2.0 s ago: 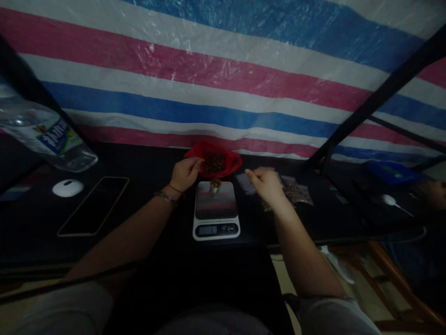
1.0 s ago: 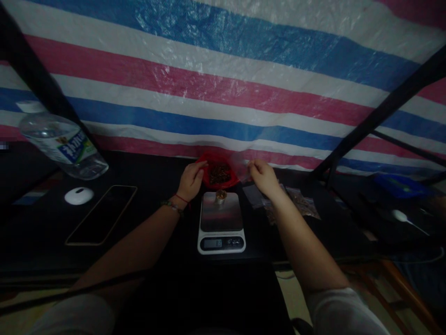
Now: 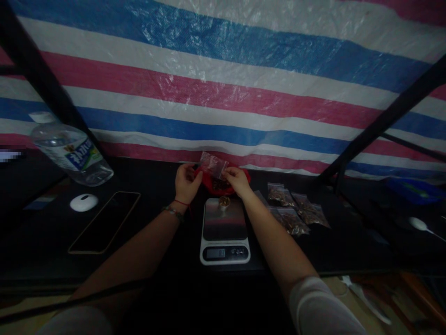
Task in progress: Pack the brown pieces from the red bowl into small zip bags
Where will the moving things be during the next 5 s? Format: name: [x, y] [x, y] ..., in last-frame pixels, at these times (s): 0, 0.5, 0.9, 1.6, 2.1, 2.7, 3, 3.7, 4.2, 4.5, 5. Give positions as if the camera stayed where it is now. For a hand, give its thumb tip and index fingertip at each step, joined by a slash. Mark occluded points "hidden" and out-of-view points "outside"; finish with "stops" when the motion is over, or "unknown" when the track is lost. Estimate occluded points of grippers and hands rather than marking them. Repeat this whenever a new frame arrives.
small clear zip bag: [213, 166] [210, 173] [210, 174] [211, 174] [216, 176] [212, 178] [211, 177] [207, 176] [207, 179] stops
left hand: [202, 173]/[195, 166] [219, 187]/[216, 183] [216, 186]/[218, 185] [216, 182]/[217, 184] [217, 181]/[216, 184] [213, 187]/[216, 165] [216, 187]/[215, 168] [213, 182]/[210, 169] [213, 186]/[211, 175] stops
right hand: [223, 173]/[223, 175] [216, 183]/[217, 184] [217, 184]/[216, 186] [222, 182]/[221, 186] [223, 179]/[217, 179] [217, 183]/[215, 171] [220, 173]/[214, 171] [216, 188]/[213, 189] [219, 183]/[213, 181] [228, 185]/[223, 182] [230, 215]/[228, 211]

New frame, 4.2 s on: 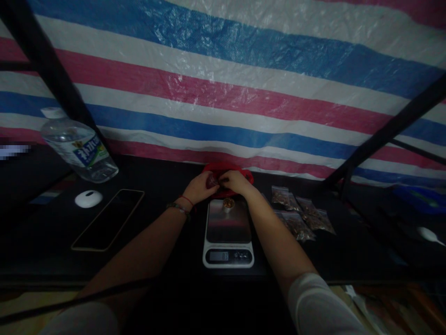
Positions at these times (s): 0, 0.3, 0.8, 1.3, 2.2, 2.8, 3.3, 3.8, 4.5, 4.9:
small clear zip bag: [212, 180] [211, 180] [210, 182] [211, 182] [212, 182] [216, 185] [224, 193] [228, 192] [209, 178] [213, 181]
small heap of brown pieces: [228, 204] [228, 204] [228, 204] [228, 204] [228, 204] [232, 205] [236, 214] stops
left hand: [218, 187]/[216, 176] [219, 187]/[216, 177] [219, 188]/[215, 178] [219, 188]/[215, 177] [220, 189]/[217, 176] [222, 192]/[222, 179] [231, 204]/[230, 186] [232, 203]/[230, 187] [216, 181]/[212, 170] [221, 187]/[216, 172]
right hand: [223, 184]/[217, 182] [233, 187]/[227, 183] [234, 217]/[232, 213] [244, 208]/[235, 205] [250, 188]/[243, 184] [228, 213]/[226, 201] [233, 197]/[237, 182] [236, 195]/[236, 179] [251, 197]/[245, 184] [251, 203]/[245, 189]

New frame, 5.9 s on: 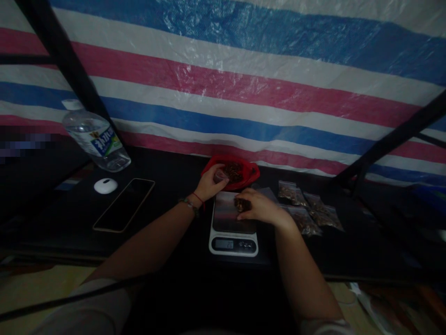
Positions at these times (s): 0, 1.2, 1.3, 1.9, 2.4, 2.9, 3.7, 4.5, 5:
small clear zip bag: [220, 175] [227, 191] [228, 191] [228, 189] [224, 179] [224, 180] [224, 181] [228, 189] [222, 177]
small heap of brown pieces: [241, 205] [236, 199] [236, 197] [233, 194] [224, 180] [224, 181] [223, 182] [227, 190] [222, 179]
left hand: [227, 180]/[225, 166] [232, 201]/[238, 182] [234, 202]/[241, 184] [234, 197]/[240, 178] [229, 188]/[231, 171] [229, 188]/[232, 171] [229, 189]/[232, 172] [233, 196]/[239, 177] [228, 183]/[227, 165]
right hand: [239, 219]/[233, 202] [240, 197]/[233, 195] [238, 194]/[231, 192] [234, 191]/[229, 189] [244, 215]/[237, 202] [235, 207]/[230, 208] [236, 208]/[230, 209] [234, 189]/[228, 188] [230, 211]/[228, 213]

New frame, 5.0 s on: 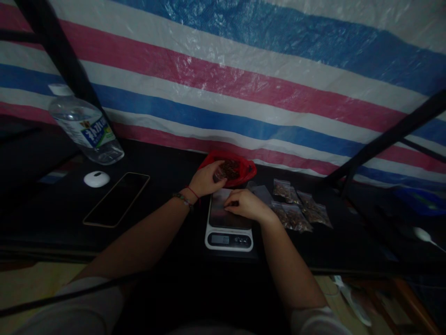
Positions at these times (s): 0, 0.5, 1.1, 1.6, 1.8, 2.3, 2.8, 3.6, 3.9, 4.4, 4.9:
small clear zip bag: [220, 174] [230, 185] [237, 177] [240, 180] [237, 188] [235, 185] [235, 182] [236, 187] [233, 190] stops
small heap of brown pieces: [220, 175] [228, 186] [232, 181] [238, 185] [237, 193] [235, 187] [235, 185] [236, 191] [233, 194] stops
left hand: [225, 180]/[225, 162] [234, 193]/[239, 172] [236, 190]/[237, 175] [237, 192]/[237, 189] [235, 183]/[235, 181] [232, 176]/[230, 175] [230, 174]/[228, 175] [234, 179]/[232, 177] [234, 179]/[231, 178] [235, 182]/[233, 182] [235, 182]/[233, 183]
right hand: [227, 208]/[224, 209] [233, 187]/[231, 186] [251, 180]/[247, 179] [249, 176]/[248, 178] [244, 178]/[243, 179] [242, 180]/[242, 179] unknown

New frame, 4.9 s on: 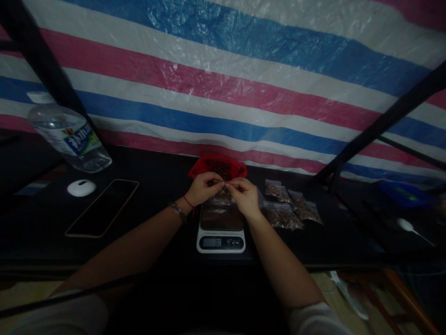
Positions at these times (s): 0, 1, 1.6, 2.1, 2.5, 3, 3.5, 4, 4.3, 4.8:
small clear zip bag: [222, 195] [225, 184] [295, 200] stops
small heap of brown pieces: [222, 197] [224, 187] [293, 203] stops
left hand: [225, 184]/[223, 185] [221, 177]/[220, 178] [201, 169]/[205, 167] [207, 175]/[215, 172] [201, 168]/[195, 158] [202, 174]/[201, 160] [200, 174]/[199, 160] [212, 175]/[218, 173] [218, 184]/[216, 183] [217, 181]/[218, 181]
right hand: [227, 185]/[227, 186] [232, 182]/[231, 180] [288, 192]/[290, 189] [243, 190]/[241, 183] [218, 171]/[218, 172] [213, 161]/[213, 164] [215, 165]/[215, 168] [224, 174]/[223, 169] [232, 175]/[228, 172] [221, 184]/[216, 181]

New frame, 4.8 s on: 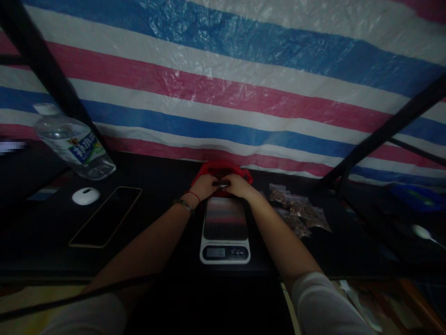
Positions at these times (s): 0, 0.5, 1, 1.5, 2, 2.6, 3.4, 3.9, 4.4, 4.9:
left hand: [220, 187]/[221, 186] [217, 175]/[222, 170] [219, 182]/[218, 182] [221, 180]/[221, 181] [223, 178]/[228, 180] unknown
right hand: [224, 189]/[219, 186] [222, 183]/[220, 174] [237, 180]/[231, 175] [230, 182]/[223, 181] [238, 179]/[239, 171] [250, 181]/[253, 174] [248, 184]/[249, 177] [248, 184]/[250, 178] [245, 185]/[247, 179] [241, 188]/[242, 181]

